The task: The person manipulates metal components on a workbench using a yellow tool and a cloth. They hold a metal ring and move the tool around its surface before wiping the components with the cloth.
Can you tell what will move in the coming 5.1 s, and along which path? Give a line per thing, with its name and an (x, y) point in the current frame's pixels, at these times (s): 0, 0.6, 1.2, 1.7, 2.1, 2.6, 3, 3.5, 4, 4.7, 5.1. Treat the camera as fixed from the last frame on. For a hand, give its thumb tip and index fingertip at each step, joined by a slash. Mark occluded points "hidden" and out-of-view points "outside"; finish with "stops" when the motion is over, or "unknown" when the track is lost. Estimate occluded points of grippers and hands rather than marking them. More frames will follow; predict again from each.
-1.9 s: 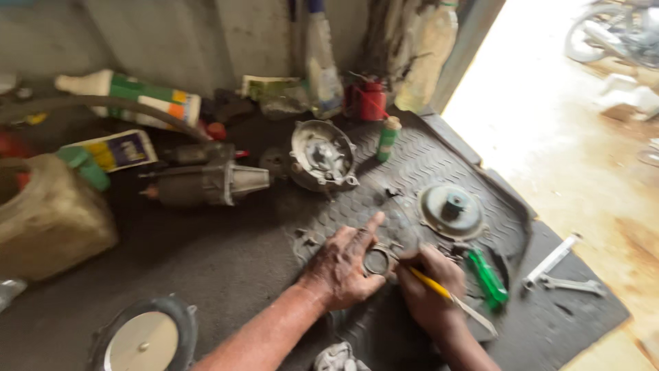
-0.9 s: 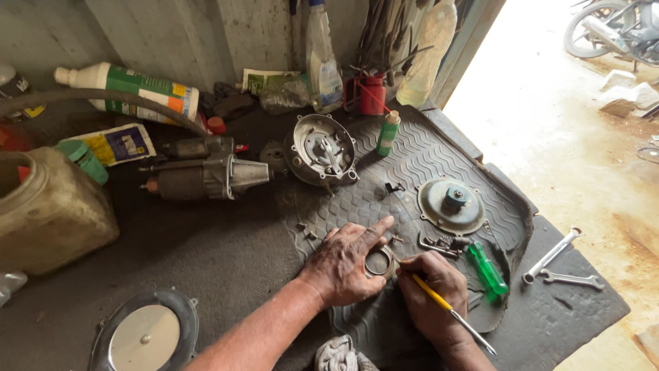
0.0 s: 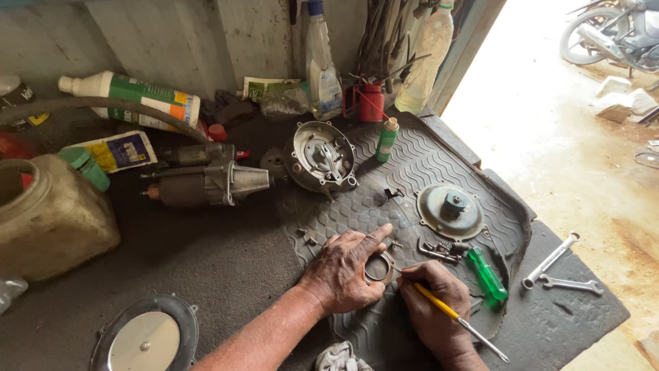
metal ring: (378, 268) (376, 267) (376, 260) (374, 259) (378, 257) (383, 257) (386, 256) (387, 256) (383, 255) stops
yellow-handled scraping tool: (438, 303) (441, 298) (435, 296) (427, 280) (447, 283) (455, 272) (447, 284) (481, 299) (450, 291) (440, 270) (439, 256)
left hand: (377, 283)/(388, 221) (376, 282)/(387, 217) (383, 282)/(374, 205) (379, 276)/(375, 205) (381, 274)/(374, 205) (398, 276)/(368, 215) (396, 277)/(372, 234) (401, 283)/(369, 238) (393, 278)/(370, 236) (389, 273)/(376, 239) (389, 269)/(373, 238)
right hand: (401, 277)/(404, 270) (408, 269)/(407, 268) (402, 273)/(407, 270) (393, 264)/(397, 254) (408, 265)/(412, 264) (414, 257)/(412, 249) (431, 266)/(420, 248) (444, 269)/(441, 255) (421, 278)/(425, 269) (409, 260)/(412, 252) (407, 255)/(411, 253)

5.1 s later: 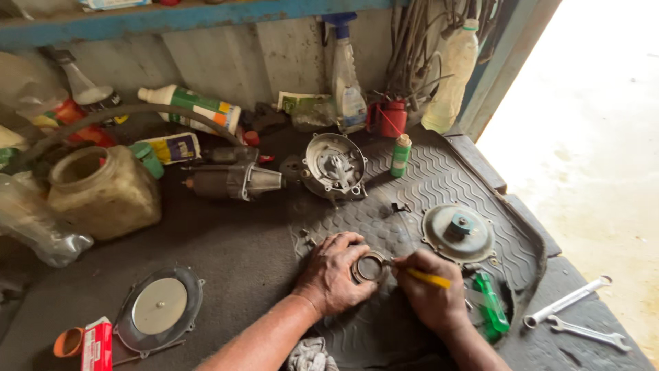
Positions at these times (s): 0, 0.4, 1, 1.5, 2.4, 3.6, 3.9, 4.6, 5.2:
metal ring: (369, 268) (372, 269) (369, 270) (368, 271) (371, 266) (370, 268) (368, 269) (365, 259) (364, 255)
yellow-handled scraping tool: (430, 278) (450, 286) (433, 294) (427, 282) (434, 308) (423, 293) (421, 282) (421, 275) (422, 270)
left hand: (375, 281)/(367, 250) (379, 292)/(363, 251) (375, 290)/(367, 252) (374, 283)/(369, 253) (377, 286)/(369, 249) (377, 286)/(368, 247) (377, 276)/(367, 233) (369, 274)/(354, 214) (366, 269)/(349, 208)
right hand: (398, 271)/(403, 270) (412, 265)/(413, 259) (397, 278)/(401, 271) (395, 275)/(401, 271) (397, 286)/(407, 283) (397, 276)/(403, 272) (393, 272)/(396, 266) (388, 261)/(393, 255) (385, 254)/(389, 250)

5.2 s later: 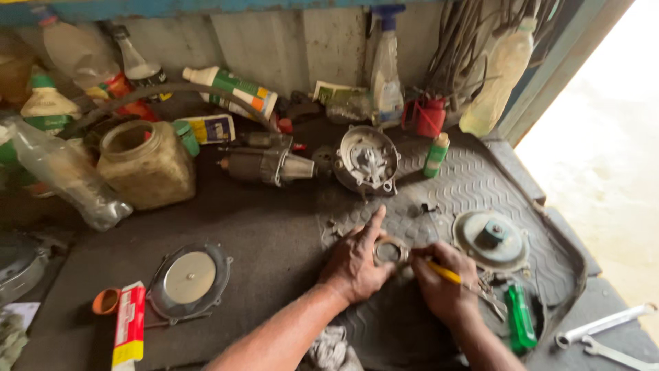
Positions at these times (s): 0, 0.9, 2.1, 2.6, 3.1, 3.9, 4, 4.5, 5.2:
yellow-handled scraping tool: (447, 273) (433, 248) (454, 269) (458, 270) (444, 266) (436, 265) (437, 267) (433, 270) (420, 266)
right hand: (409, 254)/(413, 250) (406, 244)/(407, 237) (420, 253)/(422, 247) (421, 247)/(421, 242) (414, 253)/(415, 247) (408, 251)/(411, 243) (406, 252)/(408, 244) (407, 258)/(405, 246) (390, 253)/(393, 242)

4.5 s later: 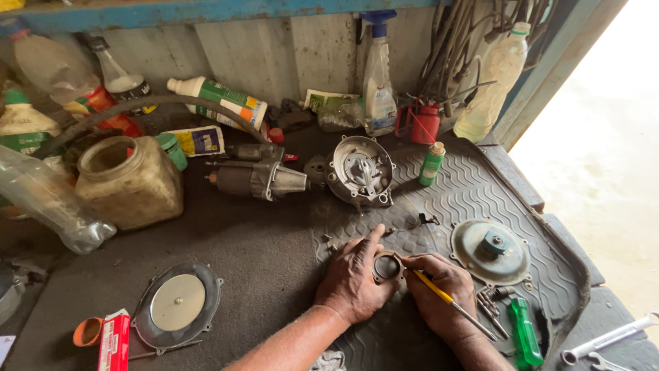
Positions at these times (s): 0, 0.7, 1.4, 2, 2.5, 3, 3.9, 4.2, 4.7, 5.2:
metal ring: (386, 267) (380, 265) (380, 265) (382, 264) (380, 262) (386, 268) (388, 268) (383, 265) (362, 257) (337, 276)
yellow-handled scraping tool: (435, 288) (421, 284) (422, 273) (417, 284) (413, 284) (453, 303) (452, 336) (422, 310) stops
dirty grey-white cloth: (329, 362) (329, 362) (329, 362) (329, 362) (329, 362) (329, 362) (329, 362) (329, 362) (387, 343) (347, 304)
left hand: (398, 280)/(379, 224) (391, 279)/(369, 214) (393, 281)/(370, 216) (379, 268)/(372, 212) (378, 270)/(372, 214) (395, 287)/(372, 217) (398, 285)/(379, 224) (395, 284)/(379, 228) (358, 253)/(358, 235) (330, 253)/(335, 243)
right hand: (407, 275)/(404, 262) (389, 270)/(392, 258) (390, 267)/(391, 259) (383, 268)/(387, 261) (384, 268)/(388, 261) (420, 286)/(422, 277) (437, 304)/(432, 291) (456, 323)/(446, 292) (412, 346)/(414, 329) (372, 296)/(367, 280)

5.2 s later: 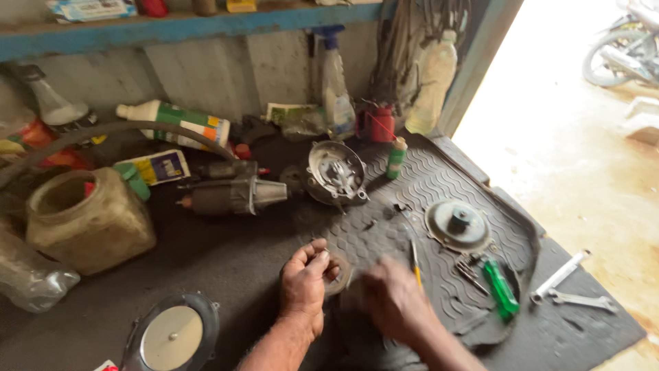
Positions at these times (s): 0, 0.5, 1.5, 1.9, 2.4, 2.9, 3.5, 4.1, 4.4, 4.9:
metal ring: (335, 273) hidden hidden hidden (368, 252) (368, 251) (368, 249) hidden hidden hidden
dirty grey-white cloth: (357, 292) (353, 247) (357, 255) (366, 265) (431, 286) (368, 230) (406, 296) (367, 243) (366, 258) (372, 235)
left hand: (325, 252)/(327, 243) (344, 238)/(353, 228) (331, 225)/(367, 234) (340, 228)/(359, 234) (362, 234)/(361, 215) (356, 227)/(355, 210) (361, 227)/(358, 209) (342, 209)/(365, 212) (343, 211)/(363, 213) (354, 214)/(367, 210)
right hand: (373, 283)/(366, 269) (364, 265)/(360, 235) (374, 276)/(354, 255) (383, 296)/(368, 270) (449, 270)/(441, 259) (371, 249)/(369, 233) (405, 273)/(404, 258) (364, 267)/(350, 247) (374, 301)/(359, 280) (372, 277)/(361, 243)

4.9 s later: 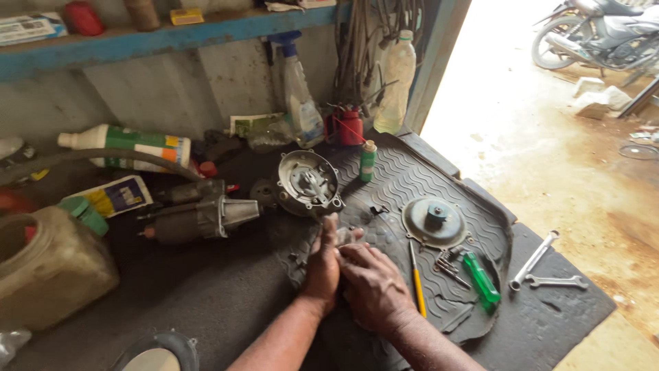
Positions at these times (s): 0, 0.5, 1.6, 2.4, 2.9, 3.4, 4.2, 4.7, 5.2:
metal ring: hidden hidden hidden hidden (327, 237) (382, 268) (392, 274) stops
yellow-handled scraping tool: (419, 292) (419, 292) (419, 292) (419, 292) (419, 292) (419, 291) (482, 287) (477, 282) (470, 286)
dirty grey-white cloth: (345, 240) (363, 252) (348, 292) (368, 314) (343, 303) (374, 327) stops
left hand: (324, 221)/(339, 213) (345, 234)/(339, 214) (323, 240)/(355, 237) (327, 243)/(359, 235) (310, 220)/(328, 208) (381, 253)/(378, 239) (408, 296)/(381, 235) (409, 288)/(383, 252) (406, 287)/(384, 255)
right hand: (349, 284)/(334, 250) (361, 280)/(356, 259) (354, 296)/(346, 283) (338, 253)/(338, 239) (350, 311)/(348, 294) (415, 308)/(431, 306) (435, 288)/(435, 281) (427, 278)/(430, 270) (423, 280)/(430, 277)

